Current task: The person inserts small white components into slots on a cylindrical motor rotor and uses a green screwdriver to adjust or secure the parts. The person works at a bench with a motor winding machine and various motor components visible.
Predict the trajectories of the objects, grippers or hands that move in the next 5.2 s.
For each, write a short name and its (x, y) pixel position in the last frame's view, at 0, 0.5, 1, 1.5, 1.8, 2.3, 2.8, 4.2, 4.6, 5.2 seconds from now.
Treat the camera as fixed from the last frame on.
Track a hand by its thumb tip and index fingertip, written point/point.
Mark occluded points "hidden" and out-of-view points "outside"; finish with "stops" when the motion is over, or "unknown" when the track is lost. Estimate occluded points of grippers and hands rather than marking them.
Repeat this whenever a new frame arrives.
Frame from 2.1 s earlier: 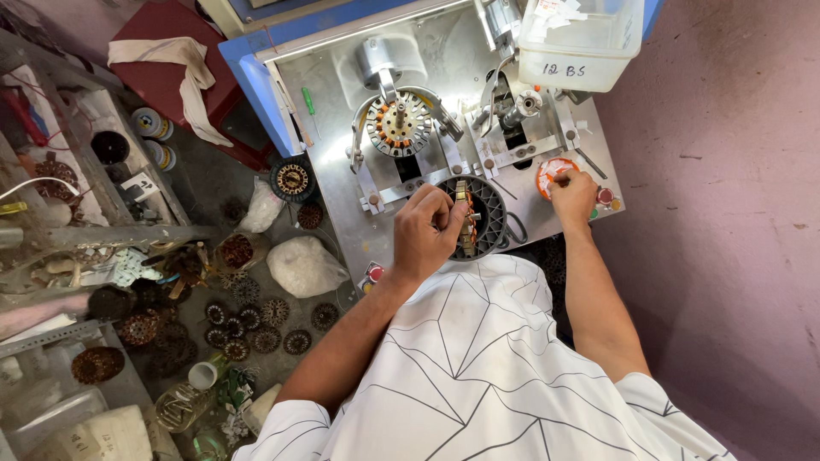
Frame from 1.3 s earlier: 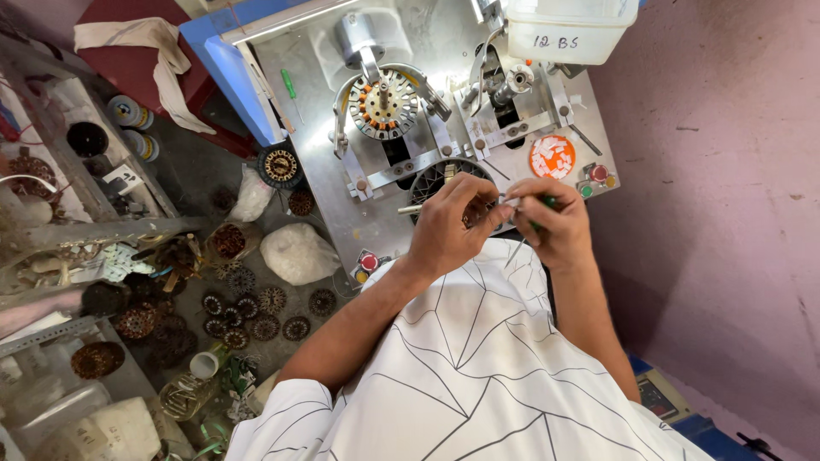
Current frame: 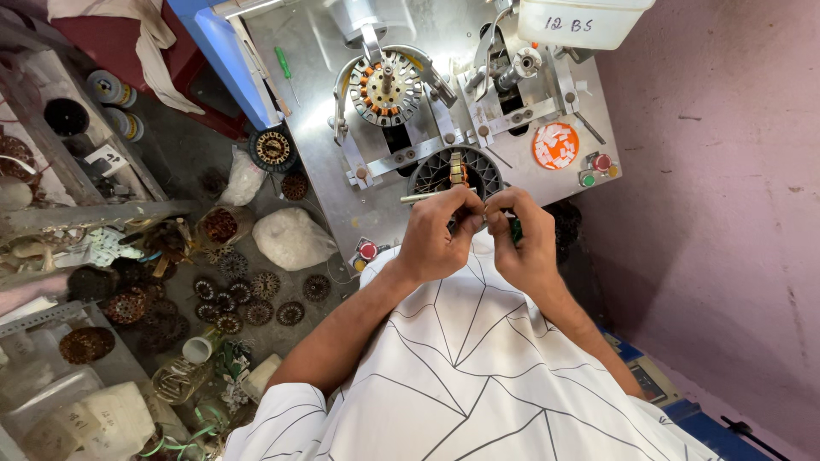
copper-wound rotor with steel shaft: (459, 175) (459, 175) (466, 187) (473, 187) (472, 186) (466, 189) (462, 198) (457, 202) (461, 194) (463, 202)
green screwdriver: (516, 228) (526, 231) (531, 224) (521, 234) (514, 232) (511, 218) (528, 190) (555, 184) (534, 197) (496, 236)
small white insulation piece: (484, 218) (479, 215) (490, 199) (486, 203) (482, 201) hidden hidden hidden hidden hidden
left hand: (476, 216)/(477, 210) (474, 220)/(471, 209) (454, 206)/(462, 166) (471, 208)/(479, 182) (471, 207)/(477, 180) (468, 200)/(474, 182) (466, 209)/(475, 180) (474, 243)/(471, 156) (479, 235)/(472, 158) (458, 210)/(470, 179)
right hand: (494, 211)/(492, 207) (484, 220)/(490, 208) (494, 206)/(499, 195) (489, 208)/(494, 202) (487, 208)/(490, 200) (484, 207)/(487, 202) (487, 208)/(489, 195) (558, 179)/(574, 164) (510, 199)/(565, 178) (487, 227)/(517, 241)

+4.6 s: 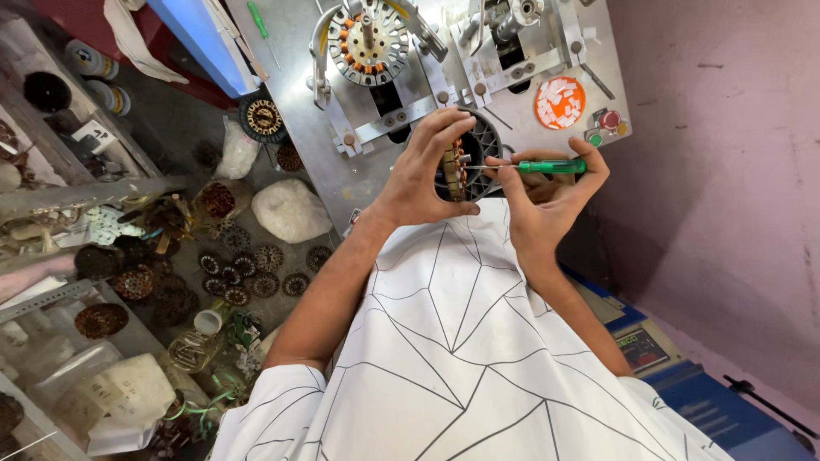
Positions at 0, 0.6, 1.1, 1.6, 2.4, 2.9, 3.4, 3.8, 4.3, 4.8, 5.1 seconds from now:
copper-wound rotor with steel shaft: (454, 166) (460, 173) (455, 183) (449, 174) (453, 175) (450, 195) (445, 199) (438, 188) stops
green screwdriver: (533, 166) (491, 212) (505, 180) (523, 160) (602, 125) (569, 122) (577, 122) (590, 119) (585, 139) (588, 148) (589, 152)
partly wound rotor with white slots: (368, 45) (368, 45) (368, 45) (368, 45) (368, 45) (368, 45) (368, 45) (368, 45) (374, 85) (380, 85) (381, 82)
left hand: (474, 209)/(464, 125) (452, 183)/(463, 149) (450, 181)/(464, 150) (454, 181)/(465, 153) (455, 177)/(466, 148) (455, 180)/(467, 149) (453, 181)/(465, 149) (411, 134)/(412, 118) (385, 111)/(399, 83) (392, 105)/(401, 83) (392, 102)/(401, 80)
right hand: (507, 169)/(567, 145) (482, 201)/(513, 216) (485, 180)/(523, 164) (498, 163)/(544, 137) (595, 102)/(606, 91) (557, 128)/(567, 118) (568, 124)/(577, 110) (577, 115)/(584, 108) (570, 131)/(575, 126) (573, 140)/(578, 137) (573, 141)/(579, 139)

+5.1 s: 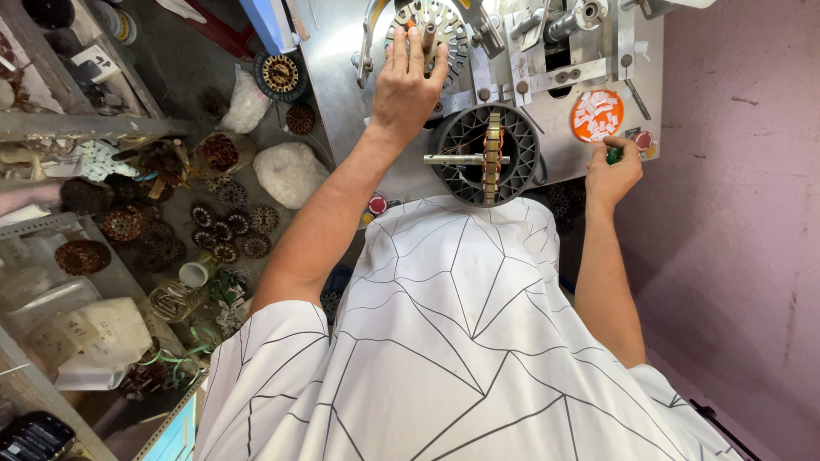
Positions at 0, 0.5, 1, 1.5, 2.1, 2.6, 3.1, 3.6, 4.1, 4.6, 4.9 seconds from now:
copper-wound rotor with steel shaft: (492, 159) (492, 159) (492, 159) (492, 159) (492, 159) (492, 159) (492, 159) (492, 159) (492, 159) (526, 134) (539, 118)
green screwdriver: (614, 155) (616, 158) (616, 152) (611, 131) (615, 128) (622, 125) (598, 182) (575, 197) (553, 186) stops
partly wound rotor with white slots: (427, 41) (422, 31) (421, 30) (421, 15) (427, 11) (427, 11) (427, 11) (427, 11) (427, 11) hidden hidden
small white insulation piece: hidden hidden hidden hidden hidden hidden (558, 157) (531, 172) (520, 174) (518, 164) (525, 163)
left hand: (428, 67)/(442, 45) (423, 55)/(438, 32) (421, 48)/(436, 23) (426, 61)/(436, 18) (425, 88)/(424, 64) (443, 93)/(445, 79) (542, 165)/(543, 140) (520, 174)/(521, 167) (513, 176)/(511, 168) (482, 164)/(520, 130) (505, 171)/(522, 141)
right hand: (599, 142)/(606, 140) (602, 147)/(608, 145) (602, 144)/(609, 139) (596, 133)/(605, 124) (598, 127)/(608, 120) (607, 119)/(619, 114) (564, 158)/(582, 146) (533, 179)/(543, 168) (524, 176)/(535, 166) (523, 172)/(531, 163) (528, 170)/(537, 162)

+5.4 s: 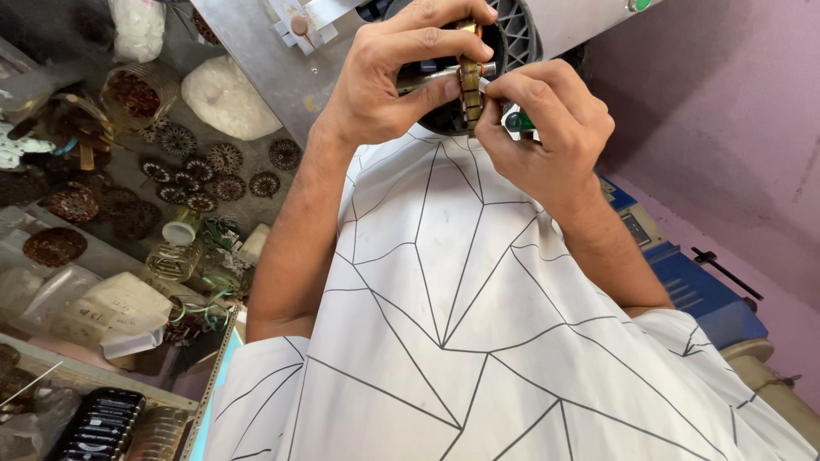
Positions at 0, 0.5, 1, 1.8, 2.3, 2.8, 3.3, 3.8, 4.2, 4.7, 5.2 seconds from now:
copper-wound rotor with steel shaft: (469, 77) (436, 100) (393, 129) (342, 134) (425, 108) (474, 101) (468, 102) (473, 105) (482, 106) (475, 109) (465, 148)
green screwdriver: (519, 122) (528, 86) (541, 56) (537, 65) (575, 70) (528, 175) (571, 108) (556, 28) (704, 9) outside outside
left hand: (462, 88)/(475, 57) (460, 84)/(473, 55) (460, 107)/(471, 54) (453, 132)/(450, 24) (474, 137)/(467, 12) (460, 94)/(475, 52) (451, 87)/(476, 50) (462, 88)/(474, 54) (457, 80)/(477, 32) (434, 62)/outside (436, 57)/(438, 36)
right hand: (491, 93)/(496, 86) (486, 95)/(495, 77) (487, 92)/(497, 77) (513, 65)/(524, 16) (536, 70)/(641, 31) (490, 125)/(541, 183) (522, 90)/(610, 101) (516, 54)/(588, 23) (645, 4)/outside outside outside

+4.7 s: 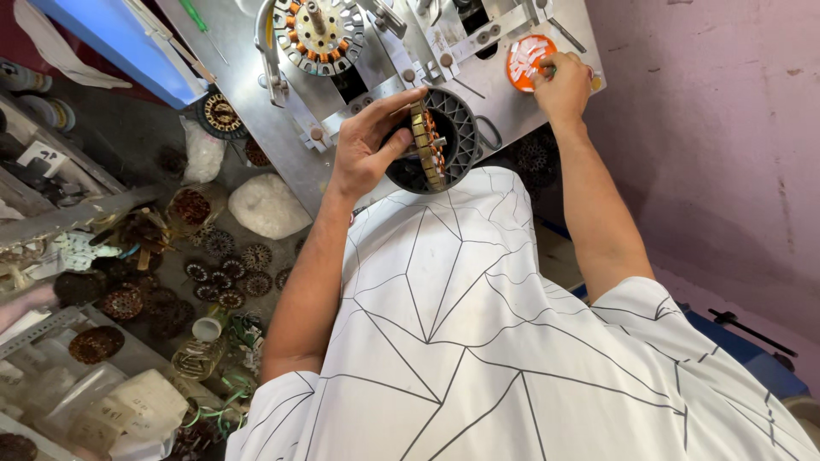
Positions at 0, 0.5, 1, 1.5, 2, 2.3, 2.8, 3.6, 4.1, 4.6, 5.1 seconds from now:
copper-wound rotor with steel shaft: (428, 145) (421, 163) (391, 154) (391, 154) (391, 154) (391, 154) (416, 151) (419, 153) (417, 155) stops
green screwdriver: (547, 70) (559, 65) (517, 163) (499, 181) (493, 181) (502, 189) (497, 182) (486, 181) (479, 167) (485, 149) (493, 132)
small white insulation piece: hidden hidden (458, 155) (448, 175) (444, 174) (447, 185) (452, 160) (446, 153) hidden hidden hidden
left hand: (412, 137)/(417, 94) (410, 130)/(409, 116) (448, 160)/(446, 152) (439, 178)/(438, 174) (441, 184)/(435, 173) (442, 190)/(437, 179) (425, 168)/(421, 137) (437, 161)/(437, 133) (430, 150)/(435, 132) (431, 150)/(436, 132) (432, 165)/(431, 134)
right hand: (536, 78)/(542, 67) (532, 68)/(542, 59) (467, 156)/(469, 148) (455, 174)/(457, 166) (455, 175)/(462, 161) (454, 187)/(460, 174) (454, 166)/(460, 155) (450, 155)/(452, 151) (454, 156)/(449, 152) (450, 154)/(453, 150) (455, 156)/(459, 144)

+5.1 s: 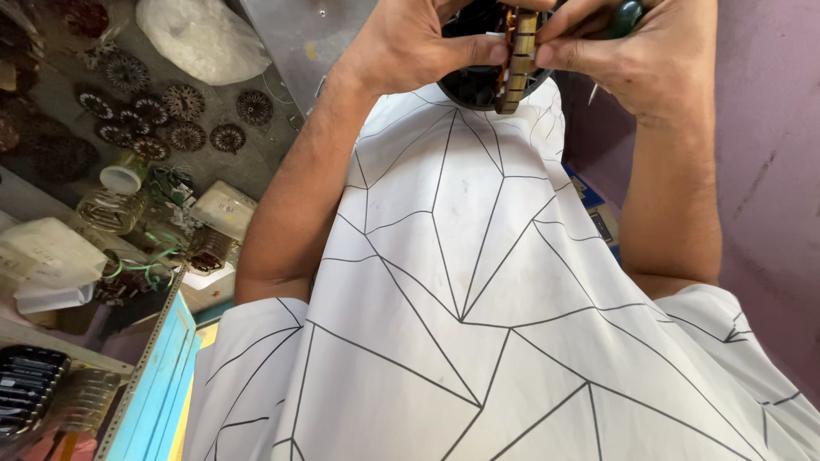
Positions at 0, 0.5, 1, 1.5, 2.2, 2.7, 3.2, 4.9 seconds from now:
copper-wound rotor with steel shaft: (519, 54) (508, 67) (528, 37) (528, 34) (507, 59) stops
green screwdriver: (620, 26) (592, 41) (665, 13) (663, 70) (647, 107) (639, 102) stops
left hand: (506, 59)/(525, 5) (498, 64)/(527, 25) (519, 88)/outside (519, 104)/outside outside outside outside outside
right hand: (542, 52)/(558, 34) (534, 62)/(543, 38) outside (606, 64)/(746, 62) (595, 85)/(729, 106) (591, 82)/(716, 97) (592, 77)/(714, 94) (588, 90)/(723, 96)

